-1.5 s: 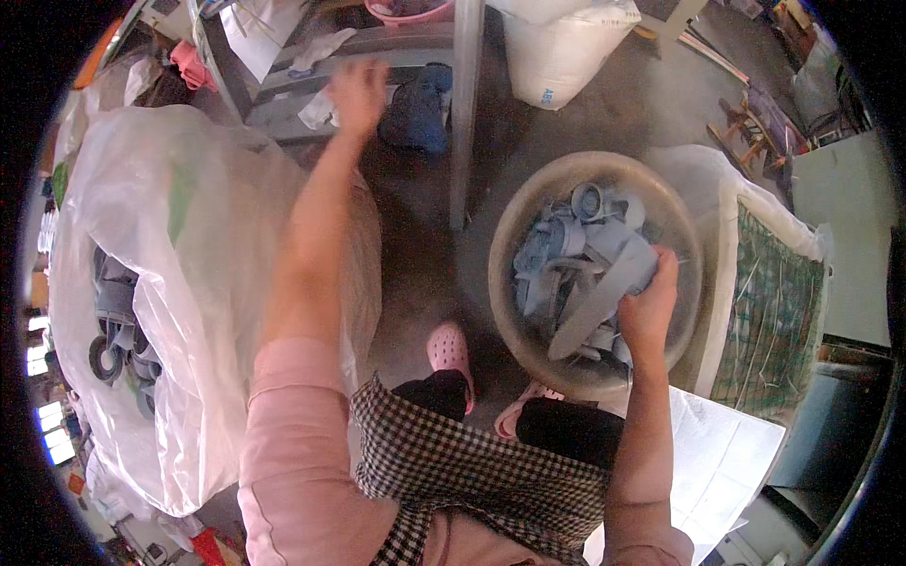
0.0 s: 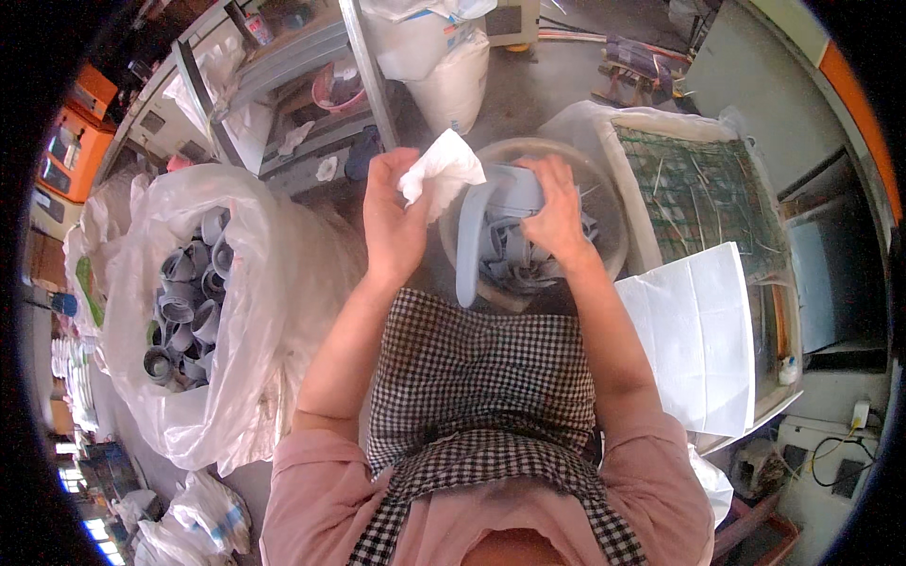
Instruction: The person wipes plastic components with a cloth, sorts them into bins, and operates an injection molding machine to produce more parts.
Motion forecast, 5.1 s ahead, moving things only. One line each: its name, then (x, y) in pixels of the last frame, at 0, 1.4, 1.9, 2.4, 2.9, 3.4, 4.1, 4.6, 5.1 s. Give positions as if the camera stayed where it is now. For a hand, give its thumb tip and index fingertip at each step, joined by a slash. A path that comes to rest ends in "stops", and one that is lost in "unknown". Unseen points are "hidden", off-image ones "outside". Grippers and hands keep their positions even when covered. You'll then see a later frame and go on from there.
white wiping cloth: (443, 170) (452, 224) (483, 236) (480, 255) (455, 239) (405, 244) (465, 166) (471, 180) (327, 198)
gray plastic jug top with handle: (498, 205) (507, 222) (509, 226) (512, 205) (510, 217) (489, 192) (476, 182) (487, 196) (489, 197)
left hand: (428, 184)/(415, 157) (435, 236)/(447, 194) (447, 263)/(478, 231) (453, 308)/(480, 268) (422, 252)/(448, 226) (396, 246)/(398, 215) (452, 211)/(463, 167) (454, 233)/(471, 191) (331, 196)/(330, 192)
right hand: (531, 203)/(521, 165) (516, 205)/(523, 175) (508, 217)/(514, 182) (521, 206)/(525, 173) (523, 208)/(525, 172) (508, 188)/(513, 166) (491, 195)/(497, 178) (500, 203)/(499, 177) (524, 199)/(529, 176)

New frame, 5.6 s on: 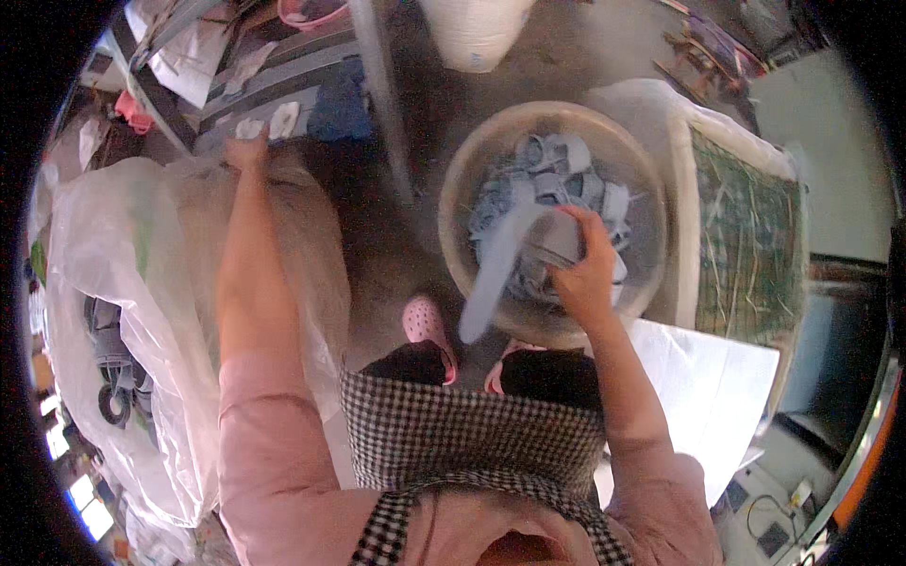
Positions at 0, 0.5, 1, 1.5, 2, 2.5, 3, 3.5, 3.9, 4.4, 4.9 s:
gray plastic jug top with handle: (535, 243) (240, 296) hidden hidden hidden hidden hidden hidden hidden hidden hidden
gray plastic jug top with handle: hidden hidden hidden hidden hidden hidden (543, 208) (589, 252) (584, 253) (554, 203) (586, 159)
gray plastic jug top with handle: hidden hidden hidden hidden hidden hidden (624, 230) (666, 279) (660, 284) (631, 252) (630, 230)
left hand: (260, 124)/(233, 133) (263, 419)/(275, 398) (110, 429)/(80, 445) (323, 290)/(321, 280) (309, 268)/(304, 254) (529, 206)/(522, 205) (546, 214)/(540, 205) (608, 275)/(618, 263) (602, 276)/(612, 272) (571, 301)/(577, 280) (563, 270)/(574, 247)
right hand: (545, 251)/(561, 210) (522, 386)/(710, 394) (410, 310)/(534, 287) (340, 110)/(346, 91) (319, 116)/(329, 91) (580, 220)/(568, 230) (617, 225)/(604, 224) (646, 263)/(619, 253) (632, 279)/(608, 265) (615, 272)/(649, 237) (614, 223)/(628, 200)

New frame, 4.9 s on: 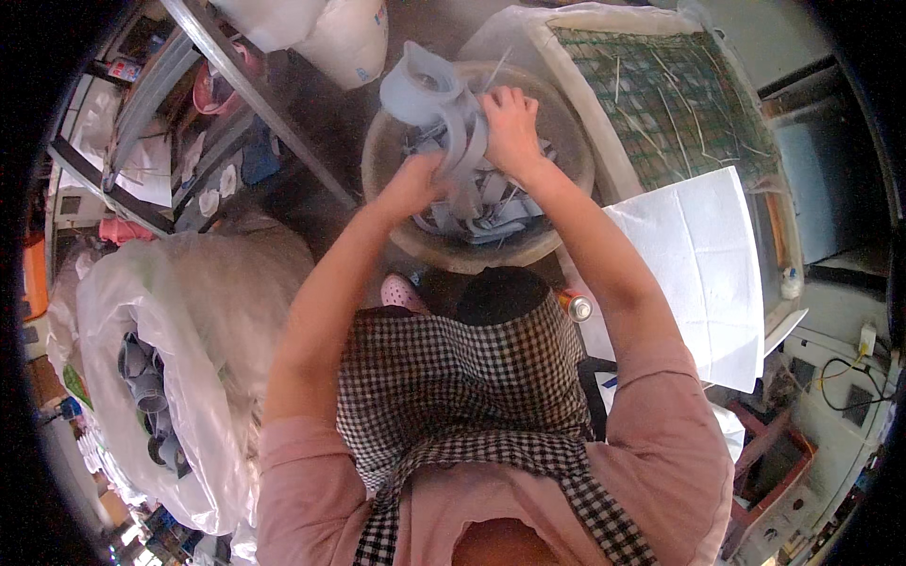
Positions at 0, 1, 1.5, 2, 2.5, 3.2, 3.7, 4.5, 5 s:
gray plastic jug top with handle: (422, 93) (403, 119) (361, 215) (406, 211) hidden hidden hidden hidden hidden
gray plastic jug top with handle: (474, 120) (431, 109) (406, 225) (442, 229) (438, 222) stops
gray plastic jug top with handle: hidden hidden hidden hidden (447, 173) (449, 140) (442, 119) (416, 135) (387, 123)
gray plastic jug top with handle: hidden hidden hidden hidden hidden hidden hidden (511, 161) (495, 98)
left hand: (454, 186)/(455, 164) (411, 193)/(416, 175) (372, 281)/(377, 266) (406, 267)/(408, 253) (422, 207)/(415, 216) (420, 105)/(469, 118) (476, 152)/(466, 172) (377, 92)/(430, 86) (417, 141)/(433, 136)
right hand: (480, 128)/(479, 103) (426, 128)/(440, 99) (439, 221)/(420, 215) (502, 176)/(484, 169) (467, 178)/(458, 163) (469, 153)/(467, 98) (469, 143)/(456, 101) (499, 174)/(518, 146) (529, 77)/(500, 81)

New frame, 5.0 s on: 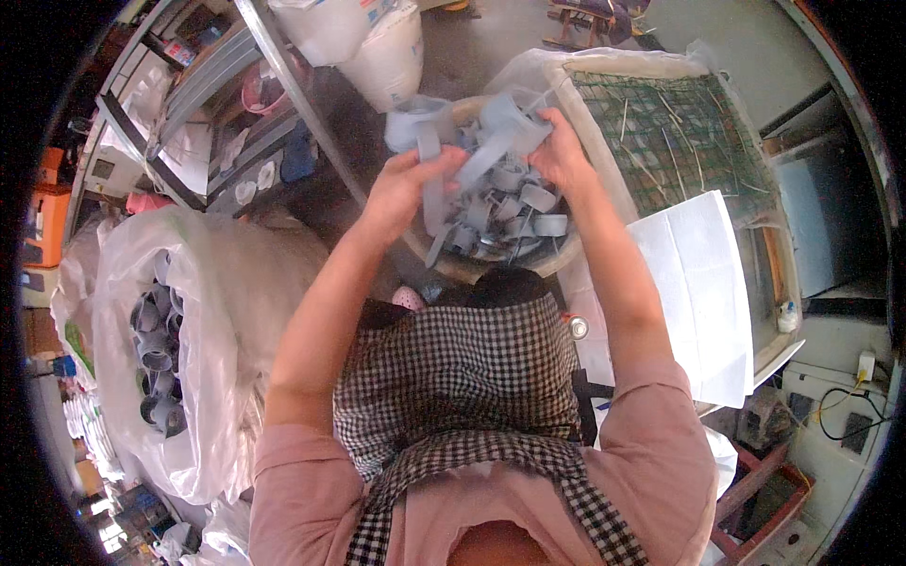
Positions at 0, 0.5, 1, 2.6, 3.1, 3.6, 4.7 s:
gray plastic jug top with handle: (510, 127) (489, 139) (493, 130) hidden hidden hidden hidden
long metal rod: hidden hidden hidden hidden hidden (745, 282) (730, 450)
white folded board: (687, 290) (687, 290) (687, 290) (687, 290) (687, 290) (687, 290) (656, 331)
left hand: (443, 151)/(456, 150) (447, 150)/(463, 157) (506, 186)/(492, 173) (190, 235)/(169, 207) (512, 270)/(521, 233) (561, 284)/(568, 254) (672, 369)/(697, 366)
right hand: (538, 110)/(515, 113) (512, 111)/(489, 118) (504, 153)/(507, 110) (724, 390)/(731, 386) (668, 355)/(675, 349) (744, 378)/(749, 362) (726, 560)/(729, 555)

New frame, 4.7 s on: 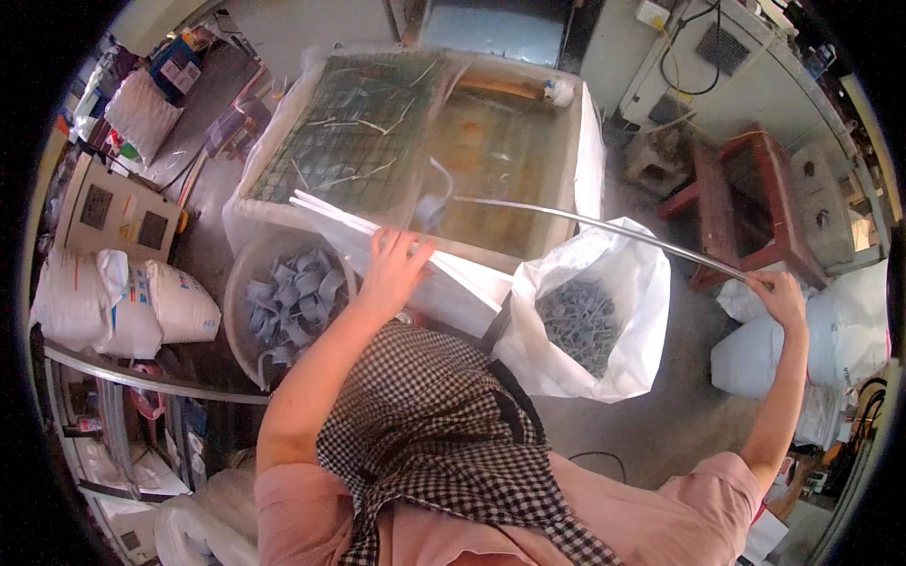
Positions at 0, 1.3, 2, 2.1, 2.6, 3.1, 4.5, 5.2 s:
long metal rod: (609, 226) (539, 195) (470, 173) (466, 169) (490, 165) (479, 192) (452, 177) (567, 168)
white folded board: (418, 262) (404, 265) (395, 257) (392, 255) (390, 252) (389, 256) (392, 255) (417, 238)
left hand: (426, 274)/(430, 250) (432, 274)/(436, 252) (431, 274)/(440, 255) (431, 274)/(441, 255) (429, 274)/(440, 254) (427, 273)/(439, 253) (434, 268)/(441, 247) (382, 296)/(368, 251)
right hand: (750, 280)/(750, 272) (650, 239)/(653, 233) (528, 194)/(534, 193) (518, 187)/(524, 185) (571, 178)/(578, 174) (560, 203)/(566, 202) (498, 185)/(502, 178) (694, 203)/(697, 199)

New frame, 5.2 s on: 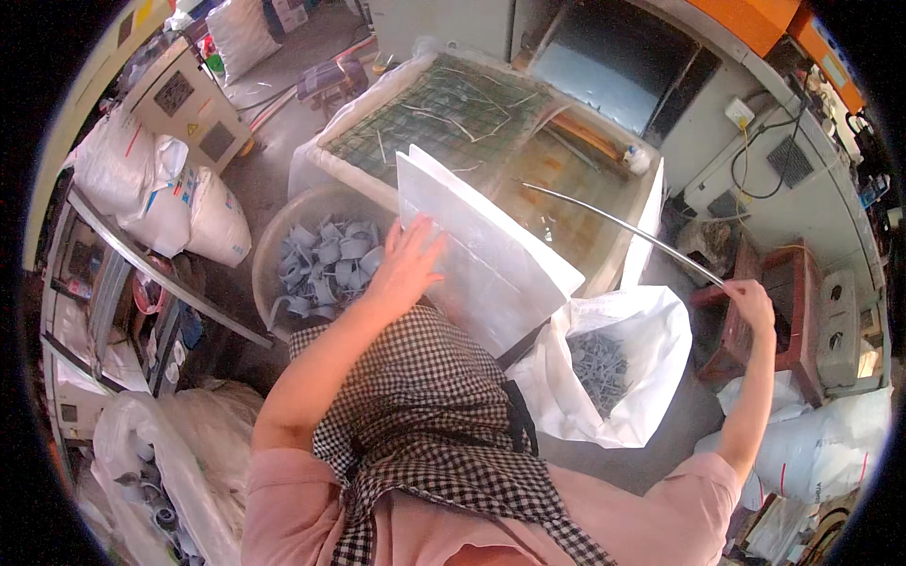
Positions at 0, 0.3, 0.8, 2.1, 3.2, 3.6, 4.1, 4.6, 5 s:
long metal rod: (630, 226) (617, 208) (594, 161) hidden hidden hidden hidden hidden hidden
gray plastic jug top with handle: hidden hidden hidden (336, 234) (337, 224) (294, 232) (303, 238) (314, 237) hidden
gray plastic jug top with handle: hidden hidden hidden hidden (297, 253) (275, 261) (279, 252) (284, 245) (295, 231)
left hand: (439, 279)/(445, 234) (366, 299)/(359, 259) (278, 359)/(261, 340) (324, 276)/(311, 264) (301, 262)/(310, 256) (277, 248)/(291, 244) (289, 246)/(298, 243) (317, 266)/(309, 255) (325, 256)/(315, 245)
right hand: (729, 287)/(731, 285) (719, 267)/(723, 264) (738, 273)/(734, 273) (337, 223)/(340, 221) (335, 199)/(330, 212) (308, 229)/(304, 201) (317, 246)/(310, 227) (305, 232)/(303, 217) (302, 249)/(302, 225)

